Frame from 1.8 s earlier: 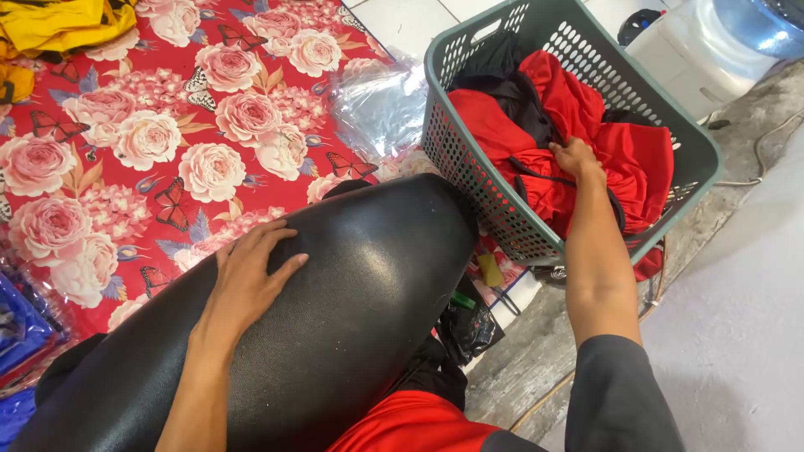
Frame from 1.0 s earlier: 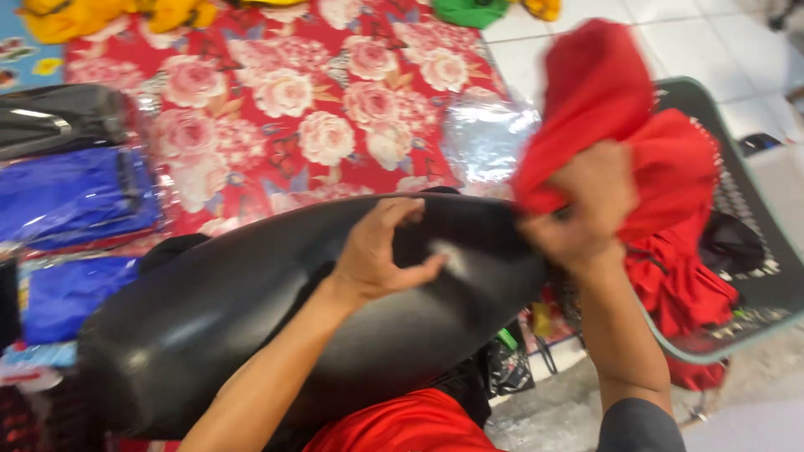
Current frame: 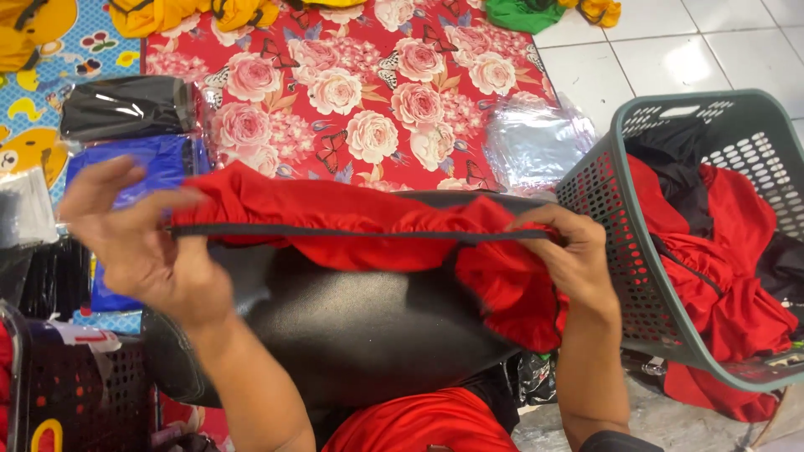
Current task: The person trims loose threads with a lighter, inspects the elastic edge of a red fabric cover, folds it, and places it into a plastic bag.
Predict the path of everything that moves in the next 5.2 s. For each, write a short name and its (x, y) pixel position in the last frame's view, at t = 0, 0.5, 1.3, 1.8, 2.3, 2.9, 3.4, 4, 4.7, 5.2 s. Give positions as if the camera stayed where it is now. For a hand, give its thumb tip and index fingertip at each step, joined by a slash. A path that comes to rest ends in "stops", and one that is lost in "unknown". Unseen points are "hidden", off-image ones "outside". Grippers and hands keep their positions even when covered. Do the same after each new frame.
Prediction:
red fabric cover with black elastic edge: (371, 229) (371, 280) (389, 273) (391, 284) (395, 282) (417, 220) (436, 218) (444, 215) (421, 212) (423, 215)
green lighter: (545, 343) (545, 343) (545, 343) (545, 343) (545, 343) (545, 343) (545, 343) (555, 319) (569, 286) (468, 305)
left hand: (190, 213)/(200, 201) (198, 227)/(222, 213) (420, 238)/(428, 227) (440, 262)/(439, 242) (431, 234)/(436, 227) (431, 229)/(438, 228) (436, 252)/(447, 245) (450, 261)/(458, 243) (455, 256)/(458, 246) (463, 258)/(468, 251)
right hand: (518, 235)/(517, 229) (471, 234)/(459, 224) (480, 238)/(482, 206) (439, 246)/(446, 232) (468, 303)/(515, 243) (511, 234)/(524, 172) (619, 320)/(626, 312) (530, 348)/(532, 339) (561, 287)/(559, 270) (481, 279)/(457, 306)

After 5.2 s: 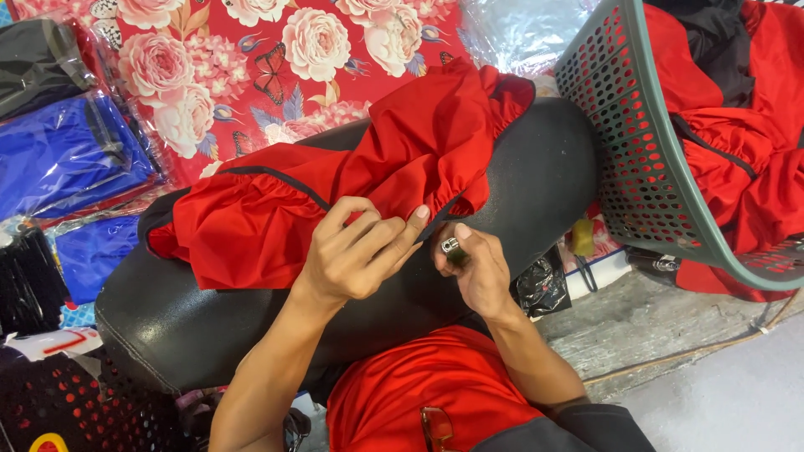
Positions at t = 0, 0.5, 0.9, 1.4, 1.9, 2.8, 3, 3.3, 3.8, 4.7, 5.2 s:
green lighter: (454, 251) (454, 246) (453, 250) (440, 249) (455, 251) (477, 252) (525, 232) (591, 219) (473, 234) (459, 228) (430, 264)
left hand: (420, 222)/(428, 210) (421, 215)/(420, 217) (415, 212)/(415, 223) (414, 206)/(417, 215) (409, 208)/(409, 219) (405, 228)/(394, 242) (400, 230)/(389, 242) (397, 228)/(382, 240) (411, 228)/(401, 237) (411, 223)/(405, 231) (405, 225)/(390, 242)
right hand: (461, 226)/(437, 260) (461, 221)/(436, 260) (457, 218)/(433, 258) (450, 218)/(422, 259) (462, 231)/(428, 251) (449, 263)/(475, 193) (507, 226)/(526, 185) (600, 198)/(585, 184) (480, 206)/(452, 241) (475, 203)/(434, 230) (416, 279)/(411, 208)

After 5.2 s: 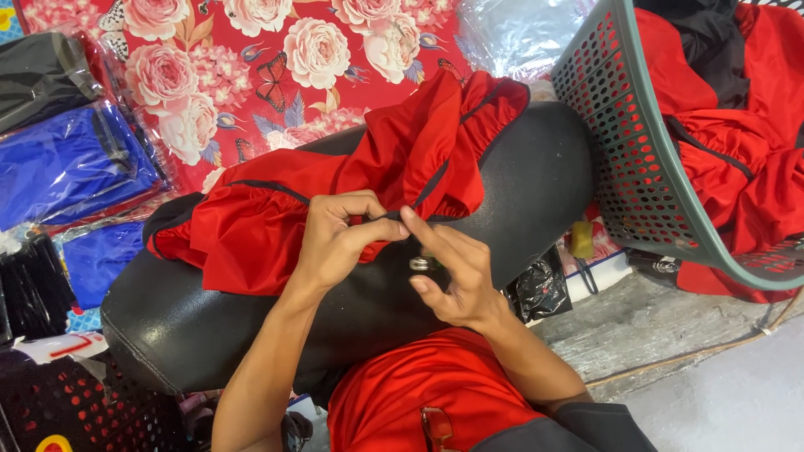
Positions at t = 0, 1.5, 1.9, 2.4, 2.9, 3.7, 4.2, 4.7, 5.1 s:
red fabric cover with black elastic edge: (352, 173) (352, 178) (345, 185) (343, 186) (340, 186) (348, 184) (343, 177) (346, 177) (360, 179)
green lighter: (426, 264) (472, 240) (479, 223) (478, 219) (479, 218) (469, 242) (571, 218) (530, 291) (530, 291)
left hand: (401, 226)/(387, 244) (408, 222)/(415, 207) (404, 241)/(418, 225) (396, 240)/(417, 228) (392, 234)/(417, 232) (409, 221)/(421, 234) (404, 213)/(405, 199) (371, 200)/(407, 230) (394, 219)/(396, 238)
right hand: (412, 279)/(406, 209) (437, 222)/(435, 208) (436, 207)/(435, 202) (434, 206)/(429, 199) (434, 205)/(432, 186) (478, 223)/(448, 255) (592, 191)/(551, 193) (585, 224)/(599, 224) (430, 176)/(430, 136)

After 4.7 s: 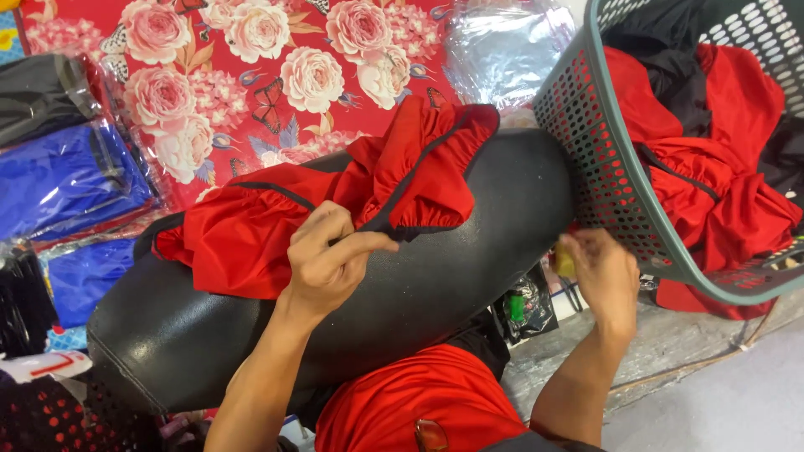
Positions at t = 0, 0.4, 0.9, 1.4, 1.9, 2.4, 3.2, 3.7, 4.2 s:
red fabric cover with black elastic edge: (339, 191) (352, 193) (344, 195) (338, 199) (367, 208) (366, 212) (371, 237) (369, 236) (349, 246)
left hand: (362, 212)/(395, 241) (383, 230)/(385, 249) (383, 233)/(373, 227) (351, 249)/(357, 255) (335, 239)/(344, 248) (341, 215)/(339, 213) (312, 213)/(316, 242) (294, 194)/(297, 224) (313, 199)/(322, 208)
right hand: (563, 242)/(576, 244) (417, 192)/(417, 155) (434, 203)/(433, 217) (450, 166)/(443, 183) (530, 182)/(516, 196) (503, 176)/(504, 182) (519, 193)/(512, 225) (530, 178)/(524, 211) (562, 198)/(535, 175)

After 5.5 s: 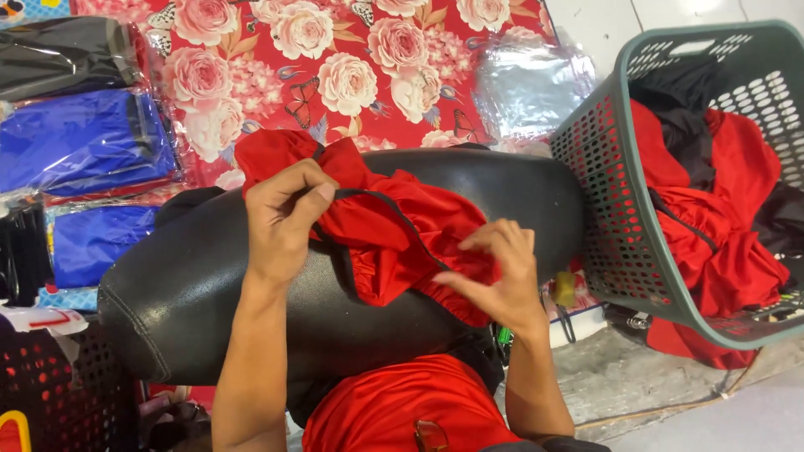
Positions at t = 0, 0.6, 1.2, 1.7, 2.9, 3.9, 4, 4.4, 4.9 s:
red fabric cover with black elastic edge: (383, 226) (394, 231) (413, 224) (398, 204) (396, 207) (394, 189) (395, 184) (412, 182) (416, 198)
left hand: (331, 186)/(335, 206) (328, 174)/(319, 206) (447, 220)/(445, 199) (393, 207)/(390, 229) (336, 233)/(335, 249) (387, 216)/(380, 220) (359, 214)/(360, 221) (390, 230)/(391, 223) (344, 206)/(350, 228)
right hand: (433, 274)/(459, 249) (507, 241)/(505, 237) (517, 240)/(513, 237) (527, 217)/(533, 211) (539, 214)/(544, 230) (483, 214)/(496, 229) (488, 221)/(500, 228) (524, 221)/(526, 216) (524, 230)/(518, 240)

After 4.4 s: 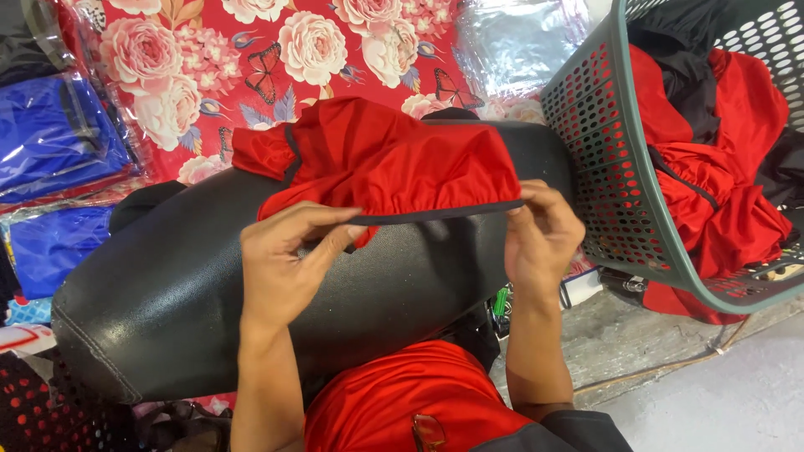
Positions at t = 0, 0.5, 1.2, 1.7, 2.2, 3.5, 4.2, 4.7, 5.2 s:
red fabric cover with black elastic edge: (383, 163) (388, 181) (408, 153) (441, 185) (416, 236) (405, 214) (425, 212) (431, 211) (416, 202)
left hand: (359, 222)/(360, 215) (306, 197)/(316, 220) (295, 192)/(332, 203) (256, 270)/(273, 275) (204, 230)/(216, 232) (264, 251)/(246, 274) (324, 257)/(326, 255) (236, 208)/(246, 243) (306, 278)/(323, 250)
right hand: (511, 199)/(512, 193) (510, 210)/(504, 220) (541, 191)/(524, 200) (618, 191)/(640, 179) (500, 244)/(535, 244) (484, 236)/(478, 249) (470, 253)/(469, 242) (508, 185)/(502, 212) (456, 220)/(458, 200)

